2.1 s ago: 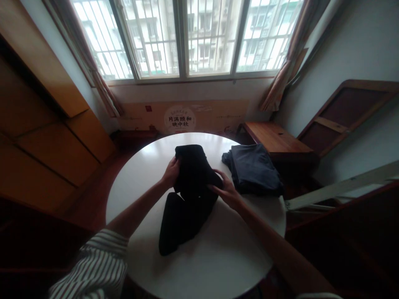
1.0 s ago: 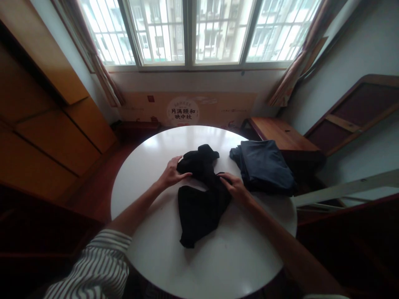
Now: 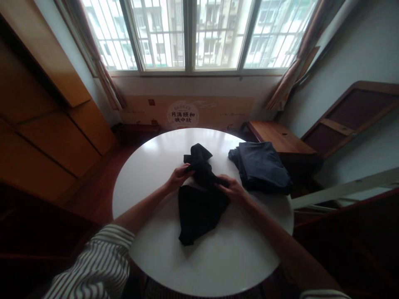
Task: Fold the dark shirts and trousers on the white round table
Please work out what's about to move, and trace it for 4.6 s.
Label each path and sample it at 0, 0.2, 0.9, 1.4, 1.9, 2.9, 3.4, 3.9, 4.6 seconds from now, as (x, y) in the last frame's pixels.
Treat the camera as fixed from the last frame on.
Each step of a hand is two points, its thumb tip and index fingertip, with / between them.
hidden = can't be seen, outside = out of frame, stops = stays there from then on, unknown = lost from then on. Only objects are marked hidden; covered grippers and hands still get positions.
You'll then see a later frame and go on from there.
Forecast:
black polo shirt: (203, 191) (205, 191) (201, 201) (205, 209) (201, 168) (191, 189) (187, 196) (195, 194) (192, 177)
left hand: (193, 172)/(193, 172) (179, 158)/(182, 155) (190, 169)/(187, 160) (191, 174)/(196, 169) (168, 131)/(166, 124) unknown
right hand: (215, 184)/(213, 180) (219, 177)/(215, 178) (219, 184)/(213, 180) (215, 187)/(213, 176) (252, 127)/(242, 126) (191, 196)/(192, 194) (200, 166)/(201, 169) (222, 159)/(218, 160) (194, 208)/(193, 190)

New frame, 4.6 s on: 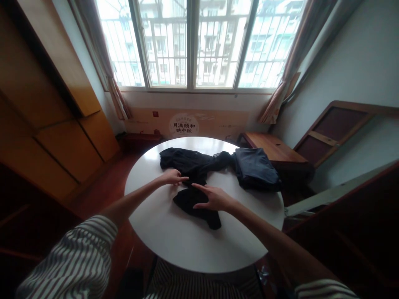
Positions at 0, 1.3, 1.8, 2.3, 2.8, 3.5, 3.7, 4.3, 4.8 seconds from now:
black polo shirt: (195, 176) (189, 189) (190, 196) (192, 195) (192, 184) (192, 206) (191, 206) (190, 206) (189, 202)
left hand: (189, 179)/(180, 181) (163, 175)/(163, 174) (171, 159)/(172, 158) (178, 155)/(179, 151) (176, 208)/(178, 196) (166, 156)/(164, 150) (170, 155)/(168, 151) (173, 149)/(170, 149) (185, 153)/(179, 150)
right hand: (198, 201)/(196, 187) (217, 186)/(217, 185) (210, 170)/(211, 170) (210, 161)/(209, 158) (209, 223)/(205, 204) (205, 181)/(201, 175) (199, 181)/(199, 172) stops

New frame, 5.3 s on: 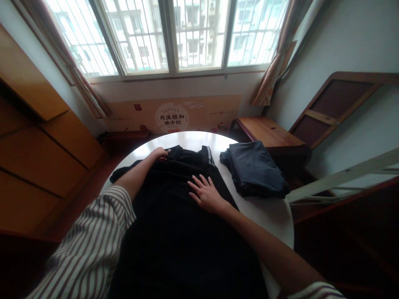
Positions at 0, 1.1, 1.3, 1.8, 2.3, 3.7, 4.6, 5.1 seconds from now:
black polo shirt: (181, 216) (188, 211) (188, 211) (187, 210) (185, 208) (182, 206) (179, 219) (179, 229)
left hand: (170, 155)/(167, 155) (175, 163)/(172, 157) (175, 163)/(172, 157) (175, 164)/(172, 157) (169, 159)/(167, 155) (158, 252)/(168, 238) outside/(111, 298) (118, 190)/(119, 190)
right hand: (190, 195)/(188, 182) (206, 151)/(211, 144) (206, 152)/(214, 143) (217, 149)/(214, 146) (189, 151)/(196, 148) outside/(211, 258) (271, 289)/outside (213, 231)/(209, 238)

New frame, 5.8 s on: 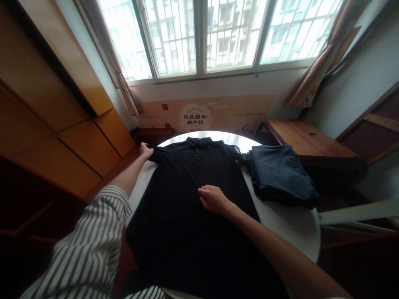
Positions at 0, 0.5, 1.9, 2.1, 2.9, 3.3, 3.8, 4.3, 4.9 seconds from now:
black polo shirt: (197, 209) (197, 210) (202, 207) (201, 205) (197, 200) (198, 199) (198, 198) (197, 201) (198, 203)
left hand: (154, 150)/(150, 145) (171, 160)/(174, 156) (184, 164)/(185, 161) (184, 164)/(184, 161) (175, 145)/(174, 145) (175, 141)/(175, 141) (176, 157)/(177, 156) (139, 253)/(158, 247) (124, 253)/(131, 257)
right hand: (201, 198)/(202, 199) (201, 198)/(202, 199) (232, 149)/(237, 146) unknown

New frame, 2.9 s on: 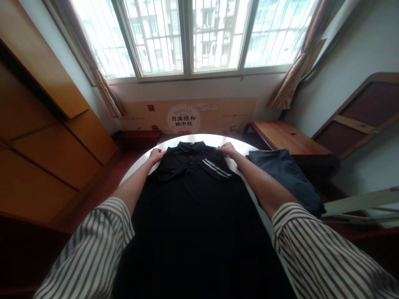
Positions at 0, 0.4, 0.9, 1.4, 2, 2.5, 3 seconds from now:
black polo shirt: (195, 214) (194, 212) (196, 216) (195, 218) (197, 223) (197, 226) (197, 228)
left hand: (165, 151)/(164, 152) (165, 147)/(164, 147) (167, 167)/(168, 166) outside/(152, 294) outside outside outside
right hand: (214, 150)/(220, 151) (222, 141)/(224, 141) (218, 161)/(218, 159) outside/(255, 296) outside outside outside

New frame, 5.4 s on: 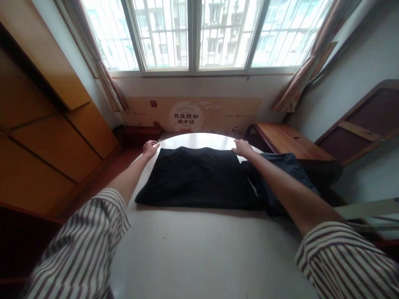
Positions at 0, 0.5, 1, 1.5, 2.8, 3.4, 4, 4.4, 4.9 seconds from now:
black polo shirt: (198, 178) (196, 179) (197, 189) (200, 216) (200, 216) (198, 213) (193, 207) (196, 208) (179, 215)
left hand: (161, 144)/(160, 143) (149, 210)/(160, 204) (133, 217)/(149, 213) (197, 205)/(206, 195) (206, 210)/(206, 199) (202, 252)/(214, 240) (200, 245)/(208, 232) (195, 240)/(206, 229) (78, 257)/(87, 226)

